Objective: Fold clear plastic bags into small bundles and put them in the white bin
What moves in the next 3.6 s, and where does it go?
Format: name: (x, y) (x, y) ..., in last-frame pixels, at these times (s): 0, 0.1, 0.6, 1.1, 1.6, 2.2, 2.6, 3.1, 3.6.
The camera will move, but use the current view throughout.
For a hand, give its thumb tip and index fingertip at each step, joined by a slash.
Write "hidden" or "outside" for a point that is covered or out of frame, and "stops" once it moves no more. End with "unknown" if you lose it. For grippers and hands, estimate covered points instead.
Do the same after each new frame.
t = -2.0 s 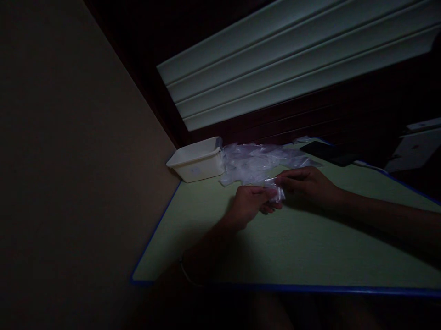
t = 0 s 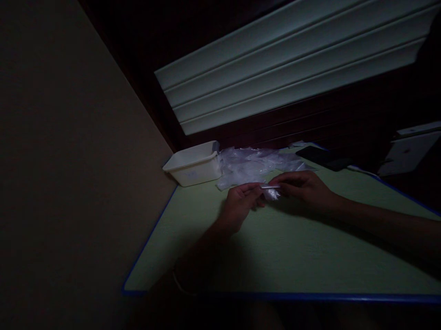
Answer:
left hand: (263, 188)/(265, 186) (262, 186)/(267, 189) (269, 190)/(267, 190) (274, 193)/(270, 195) (270, 193)/(270, 195) (267, 191)/(265, 187) (269, 193)/(263, 188) (266, 189)/(264, 188) (265, 189)/(264, 189)

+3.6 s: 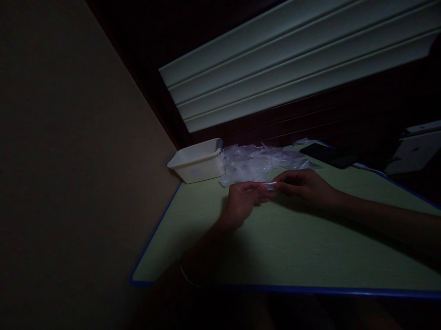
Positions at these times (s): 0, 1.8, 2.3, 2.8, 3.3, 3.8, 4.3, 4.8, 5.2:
clear plastic bag: hidden hidden hidden hidden hidden hidden (257, 111) (266, 157) (271, 183)
right hand: (274, 187)/(273, 189) (272, 189)/(276, 199) (273, 189)/(275, 199) (273, 189)/(275, 199) (272, 188)/(277, 200) (272, 189)/(278, 200) (274, 185)/(277, 196) (290, 158)/(276, 164) (282, 167)/(276, 174)

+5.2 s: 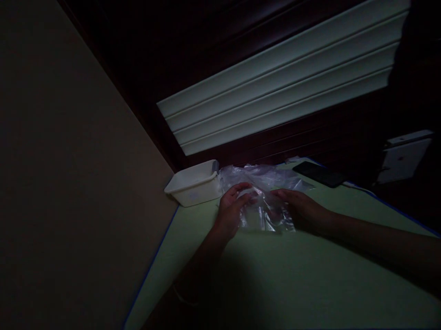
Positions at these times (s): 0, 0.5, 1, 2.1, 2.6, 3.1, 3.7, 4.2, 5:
clear plastic bag: (265, 210) (266, 211) (274, 213) (283, 247) (290, 266) (288, 267) (277, 262) (278, 259) (283, 265)
left hand: (251, 193)/(248, 186) (252, 202)/(252, 194) (255, 205)/(253, 197) (264, 230)/(258, 210) (260, 216)/(262, 219) (256, 214)/(253, 212) (261, 234)/(262, 234) (238, 222)/(240, 223) (236, 225)/(233, 232)
right hand: (275, 193)/(270, 199) (277, 193)/(276, 182) (277, 194)/(275, 180) (283, 227)/(267, 201) (277, 213)/(271, 204) (277, 230)/(270, 228) (279, 229)/(272, 228) (280, 232)/(270, 224) (280, 233)/(270, 225)

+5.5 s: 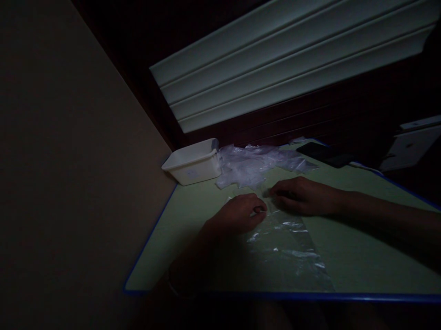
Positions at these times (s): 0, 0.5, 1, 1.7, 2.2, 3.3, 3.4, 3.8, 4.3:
clear plastic bag: (283, 240) (282, 240) (282, 240) (283, 242) (282, 241) (289, 235) stops
left hand: (266, 216)/(268, 213) (266, 216)/(275, 208) (266, 216)/(270, 208) (265, 216)/(270, 208) (265, 216)/(270, 208) (305, 268)/(284, 204) (306, 270)/(282, 205) (307, 281)/(283, 205) (308, 285)/(287, 206)
right hand: (280, 201)/(270, 200) (280, 204)/(275, 204) (282, 205)/(279, 208) (289, 209)/(279, 210) (286, 204)/(289, 208) (288, 211)/(298, 212) (288, 210)/(299, 211) (292, 192)/(298, 193) (285, 185)/(283, 183)

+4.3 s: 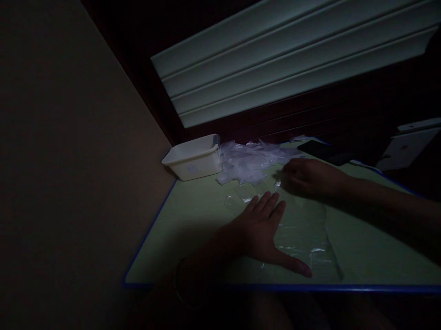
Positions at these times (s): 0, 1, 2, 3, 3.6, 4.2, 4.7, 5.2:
left hand: (310, 277)/(289, 202) (308, 277)/(289, 203) (311, 277)/(286, 203) (234, 201)/(230, 201) (248, 193)/(241, 195) (253, 185)/(250, 196) (253, 202)/(259, 203) (261, 207)/(268, 199)
right hand: (287, 181)/(284, 179) (280, 177)/(283, 180) (282, 174)/(281, 175) (278, 195)/(273, 194) (277, 195)/(272, 194) (278, 196)/(273, 194) (277, 195)/(274, 193) (278, 193)/(279, 190)

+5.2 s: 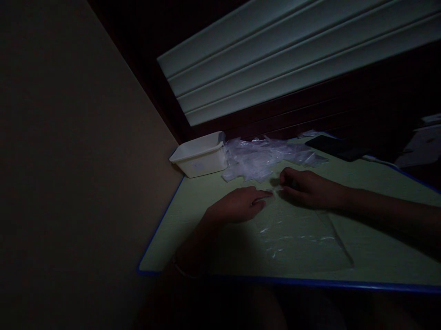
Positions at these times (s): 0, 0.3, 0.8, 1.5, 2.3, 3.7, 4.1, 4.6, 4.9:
left hand: (266, 203)/(274, 196) (269, 205)/(275, 192) (268, 205)/(272, 187) (268, 205)/(271, 188) (268, 206)/(271, 188) (247, 181)/(247, 184) (254, 172)/(251, 175) (255, 175)/(259, 180) (255, 184)/(259, 183)
right hand: (283, 190)/(284, 186) (284, 191)/(287, 193) (284, 196)/(276, 193) (284, 200)/(275, 197) (284, 198)/(276, 190) (284, 202)/(271, 196) stops

